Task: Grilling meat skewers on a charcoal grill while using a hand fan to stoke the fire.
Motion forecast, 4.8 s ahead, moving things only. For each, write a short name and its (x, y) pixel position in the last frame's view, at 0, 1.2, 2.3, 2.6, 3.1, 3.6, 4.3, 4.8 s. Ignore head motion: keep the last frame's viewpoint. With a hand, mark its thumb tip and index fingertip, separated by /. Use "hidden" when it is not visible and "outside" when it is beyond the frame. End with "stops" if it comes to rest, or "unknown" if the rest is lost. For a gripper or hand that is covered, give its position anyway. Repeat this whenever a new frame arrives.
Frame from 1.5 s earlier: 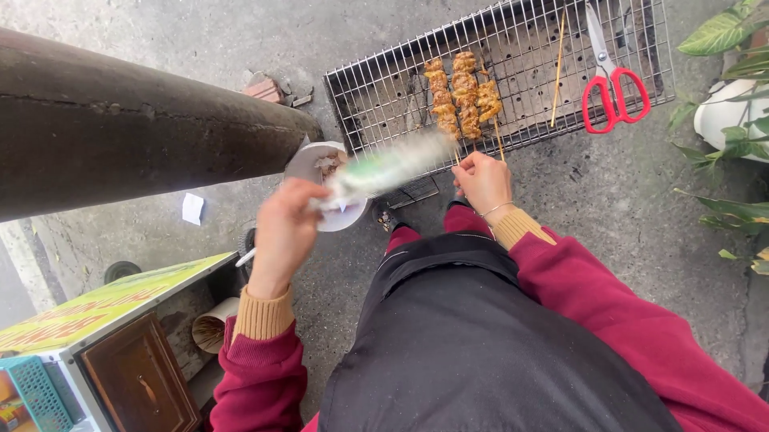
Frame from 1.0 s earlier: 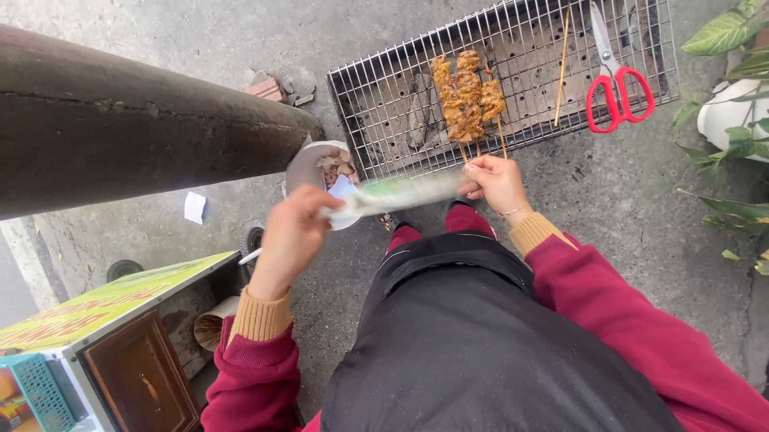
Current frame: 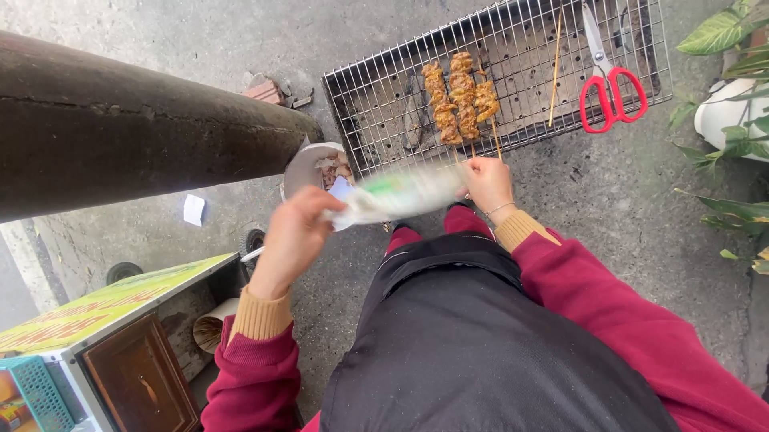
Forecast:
white and green hand fan: (402, 192) (417, 222) (429, 225) (429, 235) (388, 153) (392, 147) (411, 202) (380, 149)
left hand: (329, 225)/(345, 211) (343, 239)/(362, 231) (352, 238)/(371, 231) (351, 241)/(372, 234) (326, 215)/(337, 200) (326, 216)/(340, 199) (335, 230)/(354, 218) (319, 214)/(331, 194)
right hand: (462, 167)/(456, 171) (458, 169)/(459, 175) (476, 174)/(479, 175) (472, 170)/(473, 171) (474, 172)/(472, 171) stops

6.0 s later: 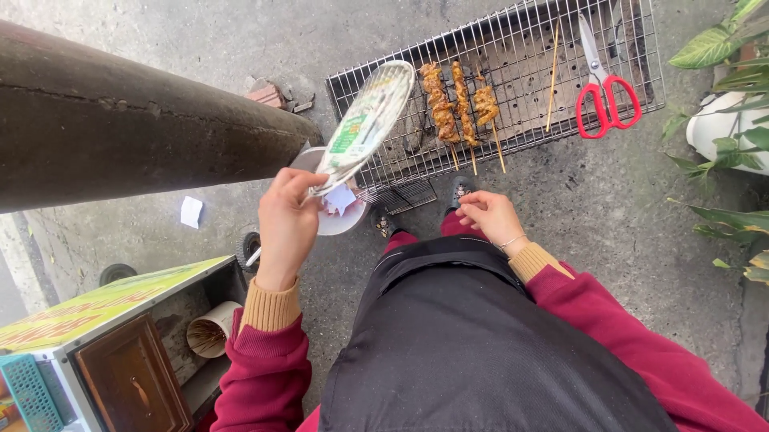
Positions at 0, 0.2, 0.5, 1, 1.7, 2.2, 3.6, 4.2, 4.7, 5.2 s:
white and green hand fan: (368, 120) (409, 210) (409, 204) (414, 234) (729, 133) (678, 169) (573, 183) (559, 191) (680, 49) (539, 219)
left hand: (315, 200)/(328, 183) (341, 223)/(362, 213) (341, 222)/(363, 212) (343, 242)/(363, 233) (451, 195)/(457, 195) (454, 181)/(452, 176) (461, 174)/(457, 170) (459, 176)/(456, 174) stops
right hand: (464, 208)/(459, 202) (461, 217)/(459, 205) (462, 214)/(457, 205) (457, 218)/(451, 211) (708, 202)/(681, 221) (761, 247)/(730, 210) (701, 213)/(676, 182) (686, 220)/(656, 193) (737, 170)/(724, 132) (653, 235)/(622, 213)

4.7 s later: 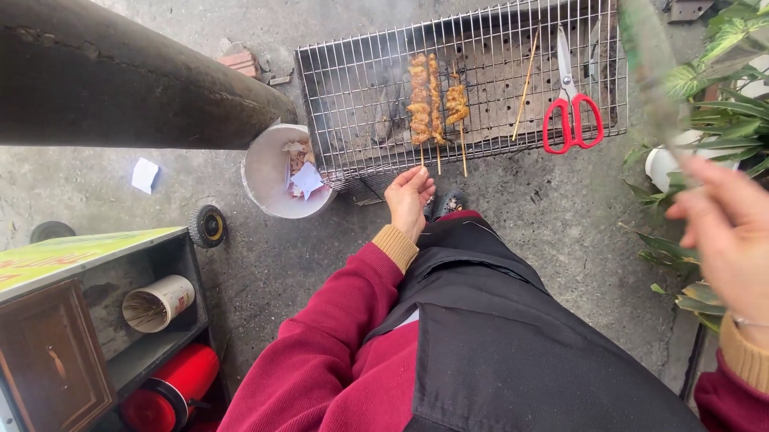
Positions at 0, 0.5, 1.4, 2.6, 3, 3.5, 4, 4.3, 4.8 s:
white and green hand fan: (651, 66) (495, 222) (493, 229) (523, 145) (499, 225) (582, 84) (523, 196) (535, 189) (521, 201)
left hand: (425, 170)/(423, 168) (420, 169)/(419, 166) (422, 169)/(422, 165) (430, 170)/(433, 165) (429, 172)/(430, 168) (442, 178)/(438, 173) (459, 175)/(454, 168) (460, 188)/(458, 170) (444, 167)/(454, 171)
right hand: (686, 196)/(679, 156) (601, 251)/(575, 226) (594, 248)/(567, 226) (630, 211)/(613, 179) (599, 246)/(576, 225) (658, 201)/(644, 169) (625, 236)/(613, 209) (636, 234)/(625, 206) (621, 250)/(606, 225)

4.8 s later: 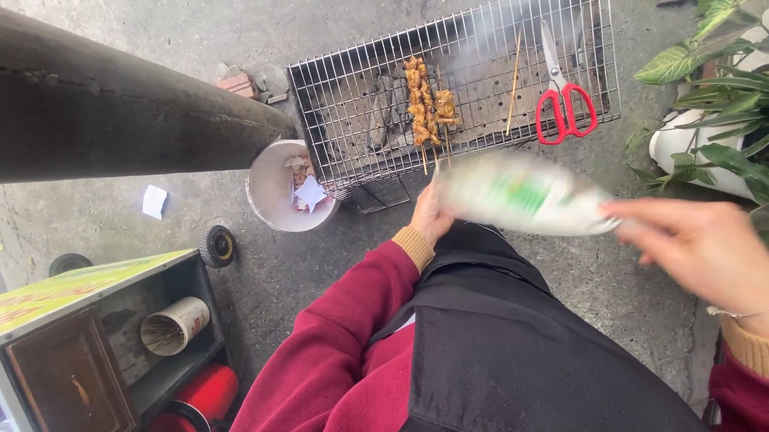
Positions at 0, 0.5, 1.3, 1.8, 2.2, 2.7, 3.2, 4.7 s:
white and green hand fan: (519, 194) (580, 81) (504, 233) (586, 67) (512, 184) (567, 82) (527, 151) (503, 213)
left hand: (441, 167)/(452, 171) (451, 179)/(449, 171) (442, 181)/(440, 174) (429, 184)/(427, 175) (430, 180)/(428, 172) (427, 173)/(423, 168) (428, 171)/(421, 165) (442, 173)/(435, 169)
right hand: (623, 234)/(605, 211) (670, 182)/(661, 150) (610, 247)/(579, 227) (657, 174)/(645, 143) (613, 219)/(591, 191) (658, 173)/(647, 143) (639, 192)/(617, 173) (607, 231)/(579, 219)

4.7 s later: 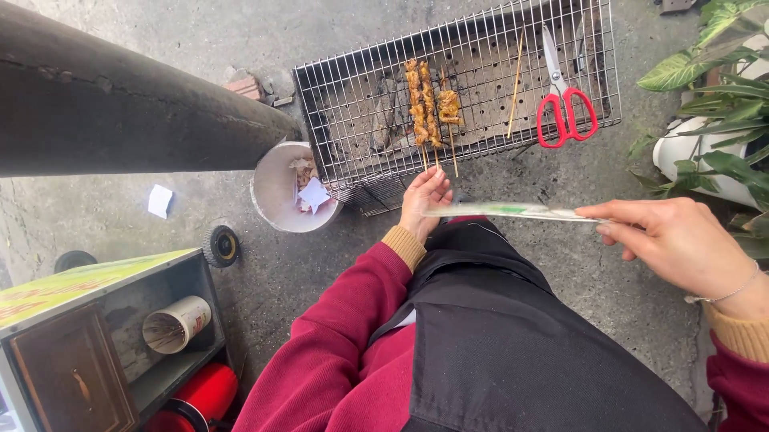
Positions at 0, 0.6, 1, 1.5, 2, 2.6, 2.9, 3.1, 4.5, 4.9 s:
white and green hand fan: (502, 211) (530, 165) (561, 135) (517, 152) (561, 122) (543, 147) (554, 104) (504, 159) (565, 129) (527, 122)
left hand: (443, 173)/(436, 169) (441, 173)/(442, 169) (432, 165)/(427, 163) (430, 171)/(431, 167) (426, 171)/(425, 169) (425, 172)/(429, 168) (427, 171)/(429, 169) (428, 171)/(429, 172) (434, 170)/(435, 167) (434, 175)/(432, 171)
right hand: (605, 229)/(577, 217) (628, 205)/(605, 189) (648, 178)/(630, 154) (625, 200)/(608, 176) (654, 170)/(635, 146) (633, 180)/(614, 161) (635, 177)/(619, 153) (614, 197)/(593, 177) (653, 166)/(634, 143) (629, 187)/(608, 164)

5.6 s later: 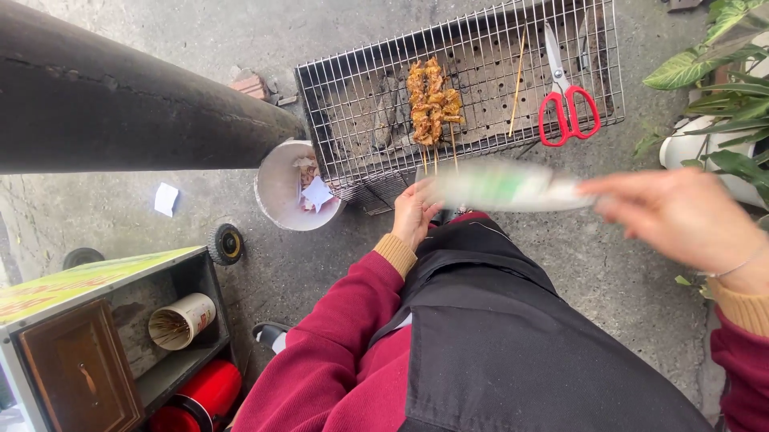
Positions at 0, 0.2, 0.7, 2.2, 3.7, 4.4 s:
white and green hand fan: (499, 186) (571, 59) (494, 226) (498, 184) (567, 55) (505, 126)
left hand: (436, 186)/(431, 179) (445, 185)/(443, 178) (442, 181)/(438, 176) (426, 173)/(422, 171) stops
right hand: (604, 207)/(580, 187) (655, 156)/(640, 128) (593, 225)/(570, 211) (599, 215)/(580, 192) (645, 151)/(630, 120) (606, 176)/(591, 154)

